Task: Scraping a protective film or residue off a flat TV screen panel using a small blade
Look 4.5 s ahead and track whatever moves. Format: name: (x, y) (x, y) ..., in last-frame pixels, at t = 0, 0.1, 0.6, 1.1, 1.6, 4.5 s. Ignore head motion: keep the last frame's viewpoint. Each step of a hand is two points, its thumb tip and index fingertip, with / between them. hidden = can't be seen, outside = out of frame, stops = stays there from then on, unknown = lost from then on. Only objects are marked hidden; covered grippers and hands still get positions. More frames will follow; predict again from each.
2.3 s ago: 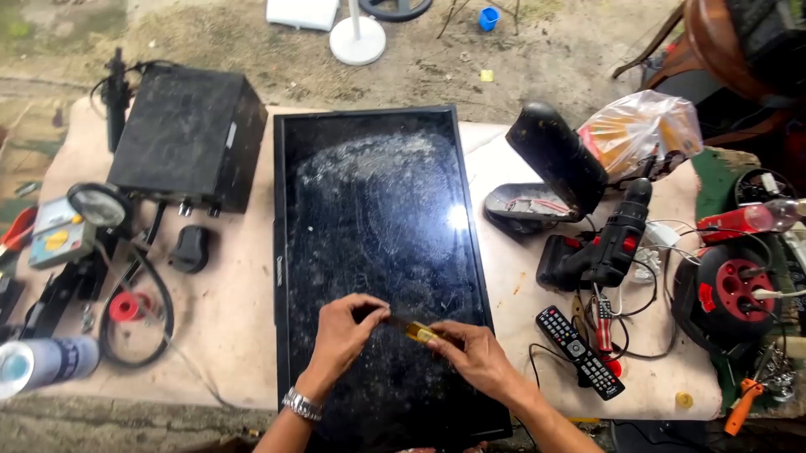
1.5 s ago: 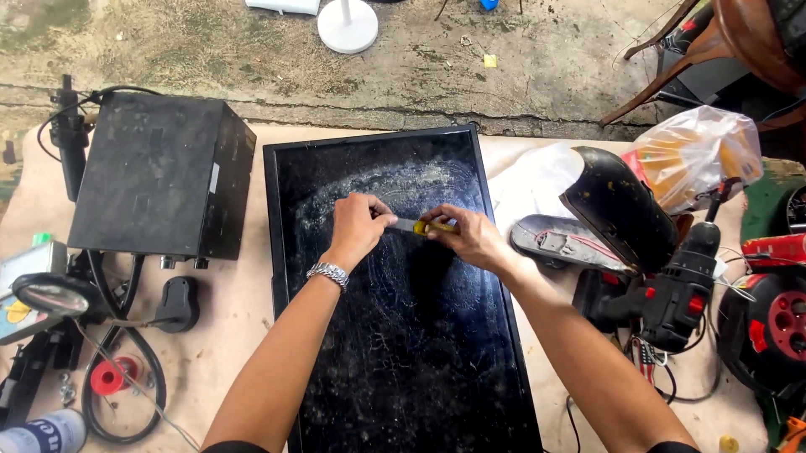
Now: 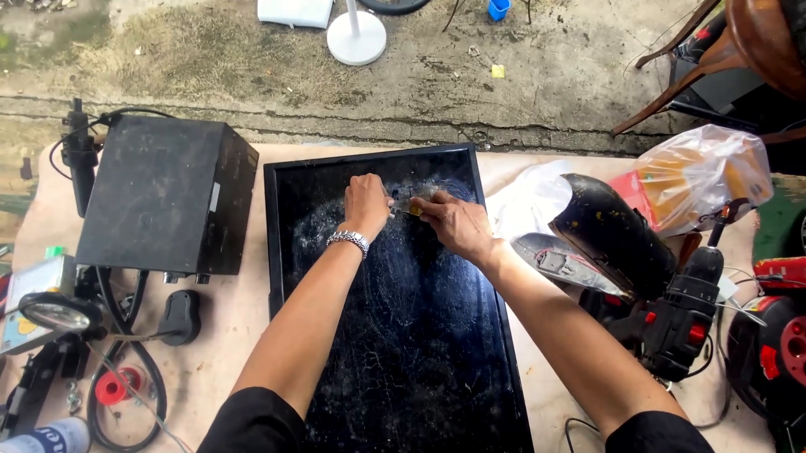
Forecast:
yellow utility knife: (414, 209) (415, 215) (420, 296) (441, 418) outside (587, 433)
curled gray film strip: hidden hidden (393, 286) outside outside hidden
left hand: (394, 200)/(388, 200) (396, 205)/(387, 204) (400, 280)/(392, 281) (409, 394)/(399, 398) outside unknown
right hand: (421, 216)/(411, 202) (423, 225)/(413, 211) (432, 315)/(419, 295) (453, 451)/(437, 431) outside outside

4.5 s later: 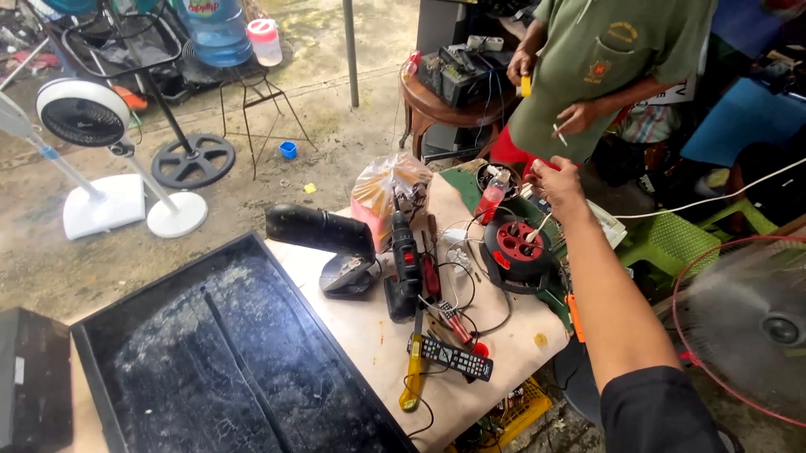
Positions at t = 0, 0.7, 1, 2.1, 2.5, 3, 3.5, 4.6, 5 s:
yellow blade case: (525, 86) (519, 122) (474, 178) outside outside (363, 433) (389, 350) (396, 335) (396, 335)
small yellow case cap: hidden hidden hidden outside outside (335, 428) (367, 337) (343, 317) (343, 317)
bare steel cutter blade: hidden hidden hidden hidden (322, 449) (336, 407) (426, 330) (204, 367) (186, 299)
right hand: (534, 158)/(553, 156) (527, 118)/(516, 128) (482, 189)/(475, 195) outside/(290, 449) (329, 448)/(319, 442) (345, 384)/(335, 375) (452, 317)/(453, 317) (216, 356)/(227, 349) (194, 295)/(198, 287)

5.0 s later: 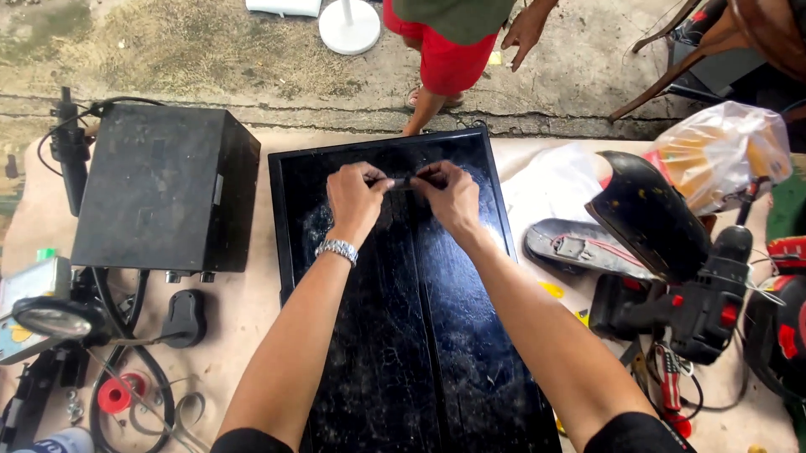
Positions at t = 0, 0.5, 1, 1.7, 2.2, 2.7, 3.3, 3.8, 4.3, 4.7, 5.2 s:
bare steel cutter blade: (401, 184) (395, 168) (399, 172) (397, 190) (401, 209) (403, 248) (413, 307) (426, 383) outside outside outside
curled gray film strip: hidden hidden hidden hidden (397, 208) (400, 236) (411, 326) (426, 387) outside outside outside
left hand: (392, 184)/(386, 180) (384, 167)/(376, 167) (384, 173)/(378, 175) (374, 189)/(375, 190) (372, 209)/(372, 204) (380, 243)/(372, 235) (398, 310)/(384, 302) (414, 383)/(394, 364) outside outside outside
right hand: (411, 183)/(416, 174) (407, 165)/(409, 160) (408, 173)/(409, 170) (409, 190)/(411, 188) (411, 208)/(413, 209) (412, 246)/(415, 246) (424, 311)/(428, 311) (442, 384)/(440, 384) outside outside outside

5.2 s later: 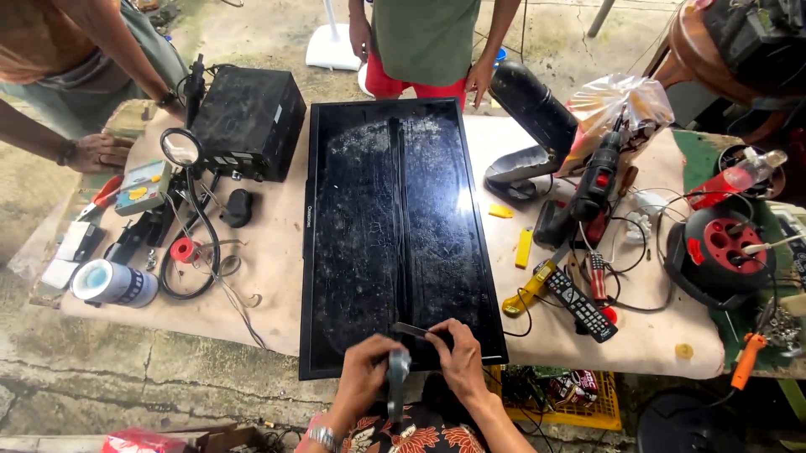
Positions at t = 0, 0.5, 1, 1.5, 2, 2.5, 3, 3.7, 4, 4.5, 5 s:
bare steel cutter blade: (412, 331) (407, 286) (388, 123) (384, 115) (386, 118) (388, 133) (389, 150) (388, 184) (390, 202) (392, 254) (395, 314)
curled gray film strip: (397, 381) (242, 254) (190, 279) stops
curled gray film strip: hidden hidden hidden hidden hidden hidden (390, 161) (390, 194) (393, 209) (391, 261) (398, 305)
left hand: (400, 356)/(408, 350) (196, 282)/(195, 271) (377, 119)/(378, 117) (377, 115)/(376, 111) (368, 118)/(368, 115) (370, 136)/(369, 132) (376, 152)/(368, 141) (377, 184)/(368, 173) (379, 205)/(370, 196) (381, 252)/(372, 249) (373, 307)/(372, 307)
right hand: (429, 336)/(431, 336) (424, 294)/(424, 290) (393, 124)/(397, 124) (389, 109)/(390, 107) (391, 117)/(393, 116) (393, 132)/(395, 131) (396, 149)/(397, 149) (395, 184)/(396, 183) (398, 204)/(399, 202) (404, 253)/(403, 249) (409, 310)/(406, 310)

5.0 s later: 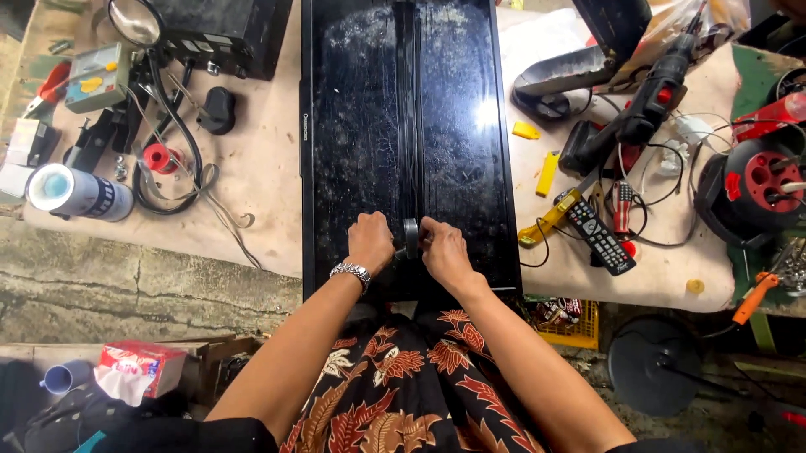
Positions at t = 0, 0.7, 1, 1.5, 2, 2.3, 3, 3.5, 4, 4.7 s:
bare steel cutter blade: (408, 248) (409, 281) (421, 289) (450, 240) (448, 247) (450, 228) (490, 42) outside outside (495, 45)
curled gray film strip: (411, 238) (410, 295) (417, 310) (398, 311) (255, 223) outside hidden hidden hidden hidden
left hand: (383, 239)/(381, 239) (399, 290)/(391, 288) (400, 295)/(409, 276) (387, 312)/(404, 297) (234, 199)/(235, 184) (195, 172)/(180, 115) (341, 81)/(336, 63) (325, 113)/(301, 93) (325, 109)/(302, 90) (323, 96)/(300, 76)
right hand: (424, 244)/(421, 244) (427, 285)/(423, 288) (425, 288)/(427, 291) (466, 256)/(466, 255) (464, 257)/(464, 257) (468, 237)/(466, 232) (498, 30)/(494, 29) outside outside (496, 48)/(494, 43)

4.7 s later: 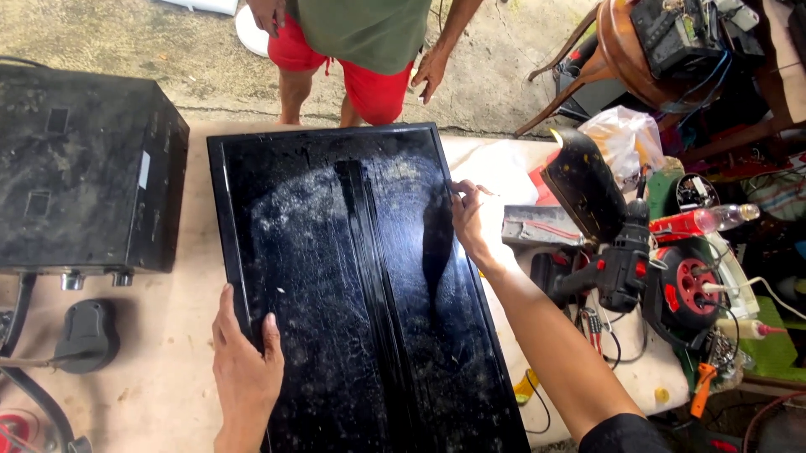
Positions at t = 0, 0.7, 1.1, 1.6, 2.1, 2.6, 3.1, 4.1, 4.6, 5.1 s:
bare steel cutter blade: (453, 191) (498, 332) (527, 439) outside (531, 448) outside outside (240, 158) (245, 159) (250, 187)
left hand: (270, 317)/(228, 288) (270, 332)/(235, 305) (265, 378)/(230, 355) outside outside outside outside unknown
right hand: (457, 196)/(452, 188) (496, 340)/(492, 333) outside/(526, 436) outside outside/(529, 442) outside outside (240, 169)/(241, 147) (246, 168)/(243, 143) (250, 195)/(250, 171)

